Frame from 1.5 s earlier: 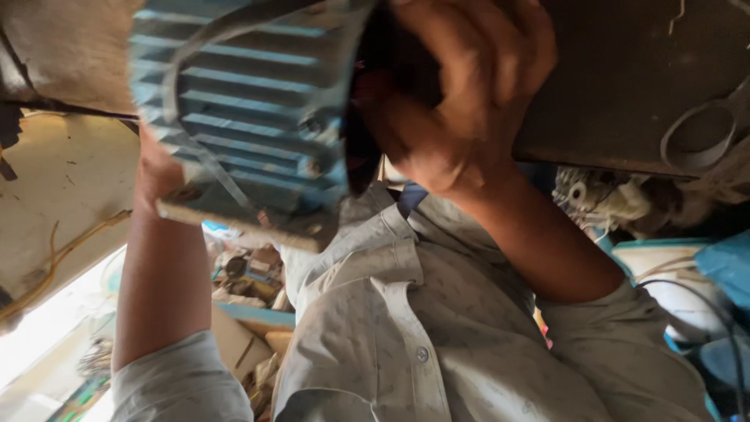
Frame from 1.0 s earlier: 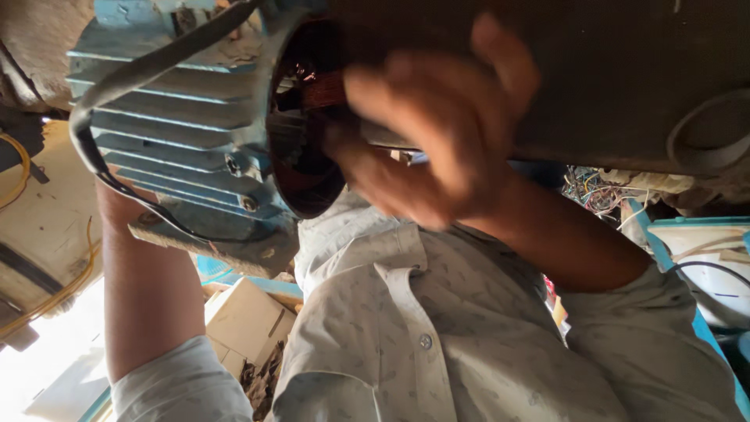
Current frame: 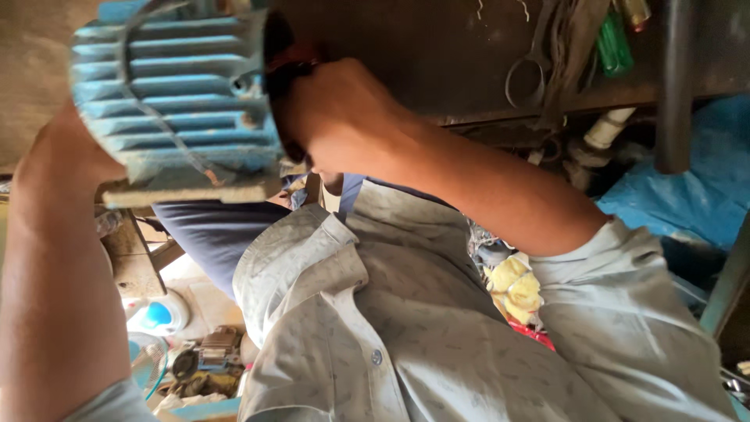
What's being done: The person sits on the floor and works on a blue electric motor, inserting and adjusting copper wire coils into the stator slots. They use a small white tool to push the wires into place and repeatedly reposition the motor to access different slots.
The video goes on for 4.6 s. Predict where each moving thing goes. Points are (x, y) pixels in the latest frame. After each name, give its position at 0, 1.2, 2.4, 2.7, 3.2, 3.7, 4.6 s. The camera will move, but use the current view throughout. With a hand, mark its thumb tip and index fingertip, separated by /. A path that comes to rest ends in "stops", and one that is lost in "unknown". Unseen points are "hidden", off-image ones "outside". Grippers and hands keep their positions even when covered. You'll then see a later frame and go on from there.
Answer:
small white insulation strip: hidden outside (480, 43) (463, 121) (527, 86) (525, 79) (522, 66)
left hand: (158, 124)/(162, 84) (120, 124)/(86, 73) (449, 141)/(455, 96) (461, 126)/(473, 114) (512, 118)/(521, 95) (529, 78)/(510, 95) (508, 77)/(495, 77)
right hand: (321, 151)/(309, 125) (465, 75)/(465, 45) (504, 71)/(505, 73) (481, 129)/(479, 124) (604, 18)/(616, 24) (568, 81)/(585, 91) unknown

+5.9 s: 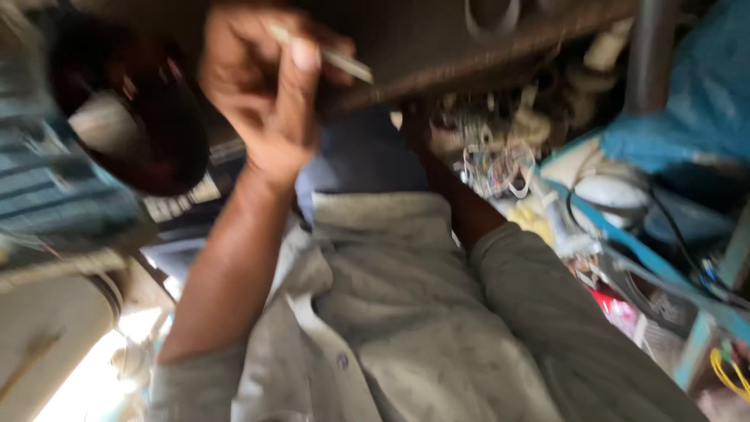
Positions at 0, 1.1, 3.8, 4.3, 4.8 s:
blue electric motor: (64, 147) (64, 147) (64, 147) (113, 128) (120, 169)
small white insulation strip: (322, 54) (377, 49) hidden (257, 109) (164, 100)
left hand: (311, 42)/(289, 28) (375, 46)/(348, 25) (386, 161)/(370, 149) (25, 178)/outside (92, 178)/(59, 144)
right hand: (395, 103)/(401, 81) (438, 129)/(447, 118) (423, 43)/(431, 21) (285, 112)/(279, 101) (215, 119)/(178, 102)

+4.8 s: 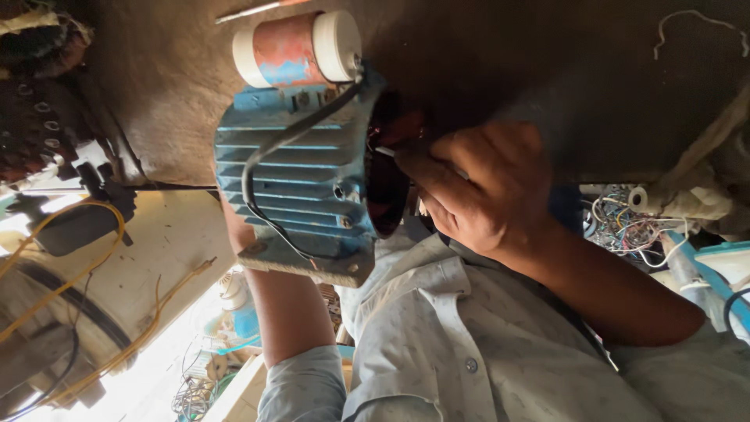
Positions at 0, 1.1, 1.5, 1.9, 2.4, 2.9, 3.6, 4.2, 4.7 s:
blue electric motor: (305, 170) (311, 176) (313, 174) (310, 172) (313, 166) (307, 153) (299, 205) (305, 199) (302, 140)
left hand: (285, 174)/(270, 141) (284, 178)/(282, 150) (272, 156)/(271, 128) (265, 163)/(271, 134) (284, 154)/(283, 118) (291, 193)/(290, 153) (308, 184)/(309, 152) (295, 176)/(304, 148) (244, 142)/(253, 117)
right hand: (419, 174)/(400, 158) (407, 156)/(401, 146) (411, 159)/(399, 151) (424, 163)/(416, 157) (422, 158)/(394, 144) (435, 168)/(378, 146) (411, 173)/(381, 148) (437, 184)/(413, 148) (397, 215)/(417, 125)

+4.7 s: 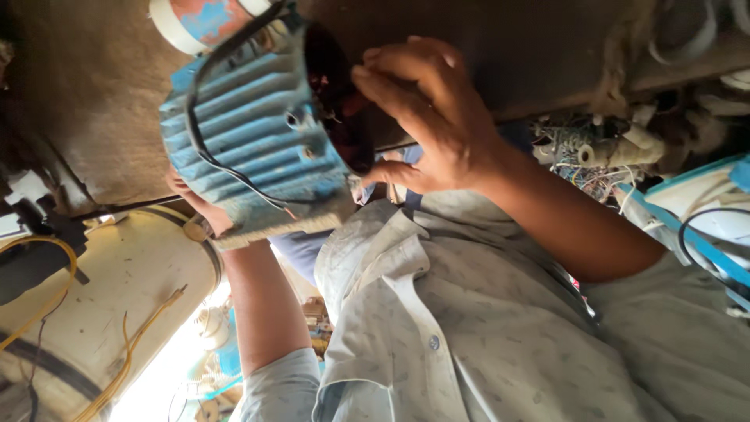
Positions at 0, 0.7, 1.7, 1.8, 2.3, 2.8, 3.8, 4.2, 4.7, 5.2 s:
blue electric motor: (258, 135) (261, 124) (259, 130) (255, 124) (258, 125) (259, 128) (259, 125) (262, 123) (254, 128) (250, 160)
brown cloth rag: (621, 59) (621, 59) (621, 59) (621, 59) (621, 59) (621, 59) (621, 59) (621, 59) (621, 59) (649, 55)
left hand: (196, 145)/(202, 118) (162, 135)/(188, 83) (148, 210)/(179, 118) (150, 204)/(186, 115) (152, 189)/(174, 105) (164, 169)/(177, 99) (224, 169)/(212, 113) (225, 142)/(214, 107) (218, 126)/(215, 95) (230, 161)/(221, 117)
right hand: (364, 180)/(366, 72) (383, 107)/(378, 66) (343, 85)/(351, 59) (344, 92)/(349, 65) (356, 81)/(342, 66) (381, 102)/(400, 54) (357, 115)/(361, 89) (374, 81)/(379, 74) (570, 113)/(598, 100) (693, 91)/(679, 76)

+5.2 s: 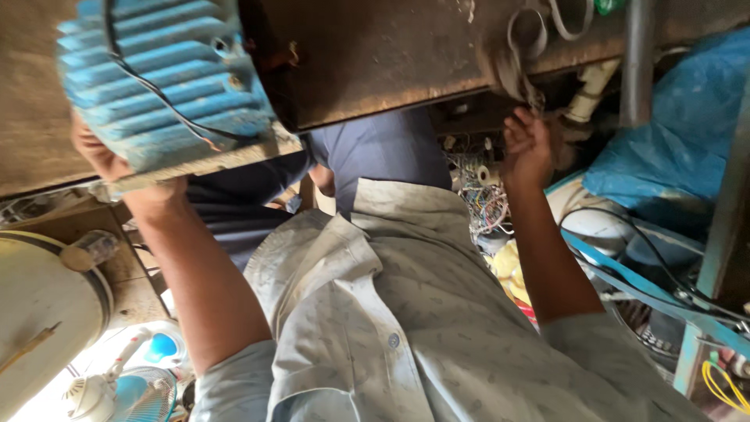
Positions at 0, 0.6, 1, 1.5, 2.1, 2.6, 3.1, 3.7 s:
blue electric motor: (164, 88) (176, 72) stops
small white insulation strip: hidden hidden hidden hidden hidden outside outside (482, 54)
brown cloth rag: (510, 70) (557, 137) (499, 178) (525, 181) (520, 183) (545, 186) hidden hidden
large metal scissors: (545, 18) (545, 18) (545, 18) (545, 18) (545, 18) (545, 18) (545, 18) outside
left hand: (135, 133)/(127, 90) (93, 137)/(70, 112) (473, 57)/(481, 44) outside outside outside outside (487, 61)/(488, 18)
right hand: (546, 116)/(535, 105) (548, 95)/(535, 86) (516, 132)/(503, 129) (520, 149)/(502, 147) (515, 139)/(495, 136) (540, 129)/(524, 128) outside outside

